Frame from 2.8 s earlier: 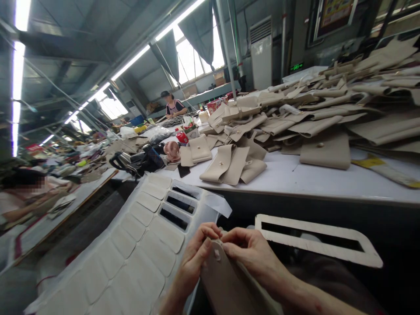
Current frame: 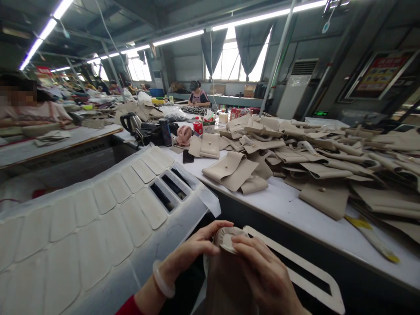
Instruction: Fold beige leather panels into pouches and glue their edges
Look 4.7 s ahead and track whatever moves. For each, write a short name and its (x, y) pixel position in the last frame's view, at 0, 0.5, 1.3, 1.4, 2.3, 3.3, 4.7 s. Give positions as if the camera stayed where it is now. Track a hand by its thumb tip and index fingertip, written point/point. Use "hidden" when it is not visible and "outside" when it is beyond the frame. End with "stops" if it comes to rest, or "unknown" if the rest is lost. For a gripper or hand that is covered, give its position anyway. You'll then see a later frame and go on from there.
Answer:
beige leather pouch with studded gusset: (226, 276) (228, 273) (228, 281) (230, 281) (230, 276) (223, 270) (204, 284)
left hand: (224, 250)/(234, 227) (236, 239)/(240, 230) (229, 236)/(232, 229) (230, 237)/(233, 230) (243, 253)/(237, 223) (220, 241)/(216, 225) (190, 296)/(186, 266)
right hand: (243, 257)/(231, 250) (240, 265)/(227, 258) (245, 313)/(229, 312) (242, 310)/(229, 313) (226, 230)/(222, 228) (232, 241)/(232, 244) (220, 261)/(217, 239)

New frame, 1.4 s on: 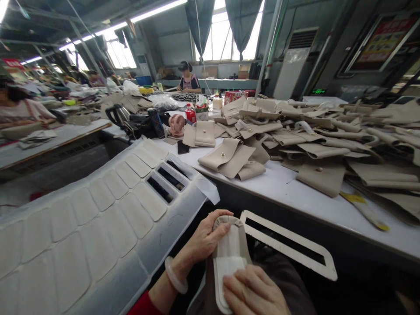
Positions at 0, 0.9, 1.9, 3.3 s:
beige leather pouch with studded gusset: (228, 266) (228, 261) (221, 255) (203, 270)
left hand: (227, 223)/(231, 217) (240, 239)/(233, 210) (217, 228)/(213, 213) (190, 282)/(185, 255)
right hand: (240, 294)/(227, 296) (223, 218)/(218, 216) (229, 227)/(229, 230) (217, 248)/(215, 227)

